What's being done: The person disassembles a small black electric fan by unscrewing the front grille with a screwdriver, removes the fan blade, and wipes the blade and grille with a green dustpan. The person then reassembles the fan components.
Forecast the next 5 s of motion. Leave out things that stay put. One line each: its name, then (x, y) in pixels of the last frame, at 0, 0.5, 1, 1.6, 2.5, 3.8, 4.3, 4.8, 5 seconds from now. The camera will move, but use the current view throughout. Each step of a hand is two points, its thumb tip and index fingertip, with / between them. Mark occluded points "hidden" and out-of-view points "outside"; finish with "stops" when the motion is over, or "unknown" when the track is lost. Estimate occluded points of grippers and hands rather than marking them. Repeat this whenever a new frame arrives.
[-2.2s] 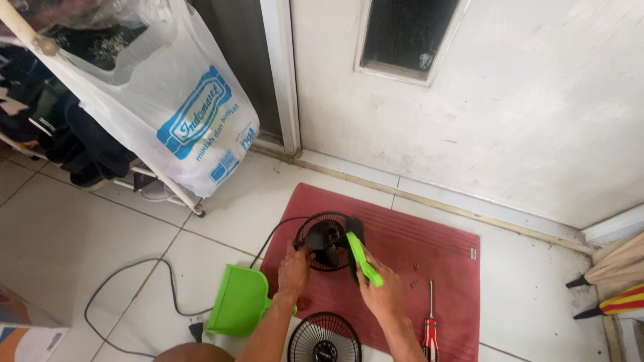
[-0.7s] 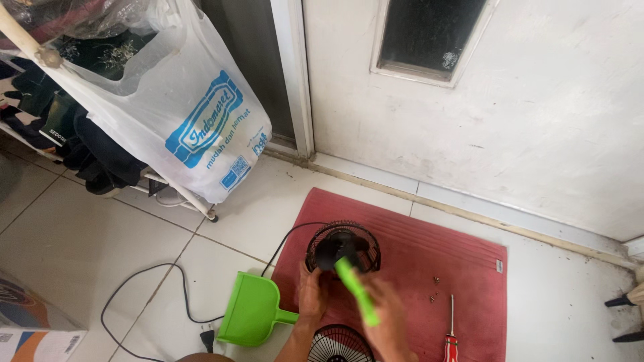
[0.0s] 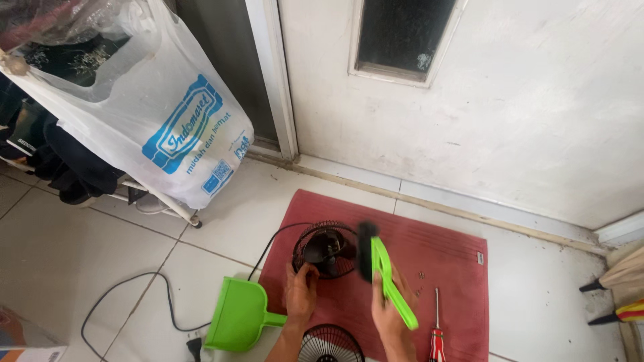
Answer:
green hand brush with black bristles: (377, 263) (364, 290) (389, 268) (370, 265) (337, 264) (331, 256) (301, 330) stops
left hand: (314, 274)/(314, 271) (315, 274)/(314, 269) (302, 240)/(290, 221) (324, 206)/(316, 222) (315, 210)/(314, 215) (316, 209)/(314, 211) (306, 214)/(309, 213) (299, 216)/(305, 225) (299, 216)/(304, 225)
right hand: (372, 278)/(376, 269) (366, 283)/(369, 270) (394, 270)/(403, 254) (377, 274)/(379, 264) (353, 286)/(350, 268) (351, 277)/(352, 267) (321, 282)/(322, 275) (319, 248)/(329, 228) (319, 250)/(329, 231)

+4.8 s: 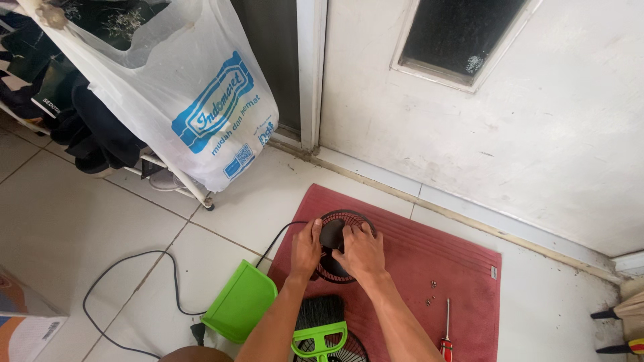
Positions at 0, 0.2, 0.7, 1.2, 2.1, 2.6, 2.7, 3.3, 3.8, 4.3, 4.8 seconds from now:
small black fan body with rear grille: (342, 244) (341, 247) (340, 253) (365, 272) (359, 276) (359, 277) (359, 276) (339, 249) (331, 251) stops
black three-blade fan propeller: (337, 244) (337, 247) (352, 253) (373, 285) (367, 291) (367, 292) (366, 295) (378, 305) (391, 288) (385, 289) (336, 297)
left hand: (319, 219)/(322, 228) (319, 219)/(321, 228) (330, 269)/(333, 226) (343, 275)/(358, 253) (343, 285)/(341, 266) (344, 288)/(342, 268) (344, 288)/(343, 268) (331, 251)/(318, 234) (314, 233)/(310, 234) (307, 238)/(297, 227) (339, 293)/(344, 276)
right hand: (335, 254)/(347, 234) (335, 256)/(347, 237) (348, 271)/(355, 253) (359, 293)/(368, 271) (353, 300)/(364, 284) (354, 303)/(364, 284) (355, 305)/(364, 287) (364, 308)/(379, 300) (390, 288)/(393, 291) (388, 292)/(387, 293) (357, 316)/(354, 310)

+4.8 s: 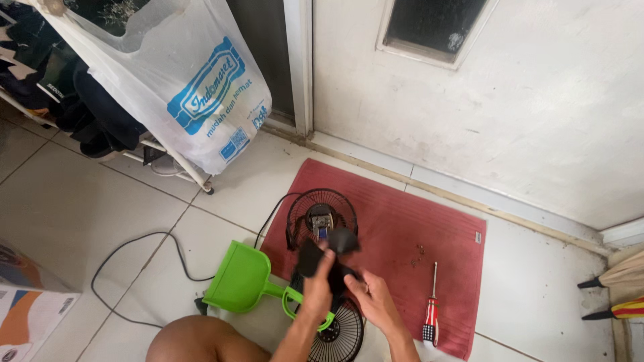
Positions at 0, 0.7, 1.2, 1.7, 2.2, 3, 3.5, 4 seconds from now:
green hand brush with black bristles: (302, 304) (358, 276) (506, 268) (447, 277) (435, 302) (417, 268) (355, 270) (356, 287)
black three-blade fan propeller: (329, 261) (327, 253) (335, 251) (315, 264) (306, 269) (324, 272) (317, 260) (310, 244)
left hand: (330, 254)/(335, 241) (312, 256)/(334, 240) (321, 247)/(325, 242) (301, 257)/(306, 256) (293, 262)/(299, 262) (311, 264)/(322, 257) (306, 256)/(313, 246) (301, 243)/(313, 232)
right hand: (348, 277)/(346, 273) (348, 278)/(352, 266) (433, 273)/(446, 265) (411, 277)/(422, 273) (391, 288)/(396, 273) (400, 258)/(402, 248) (361, 246)/(359, 240) (353, 258)/(352, 253)

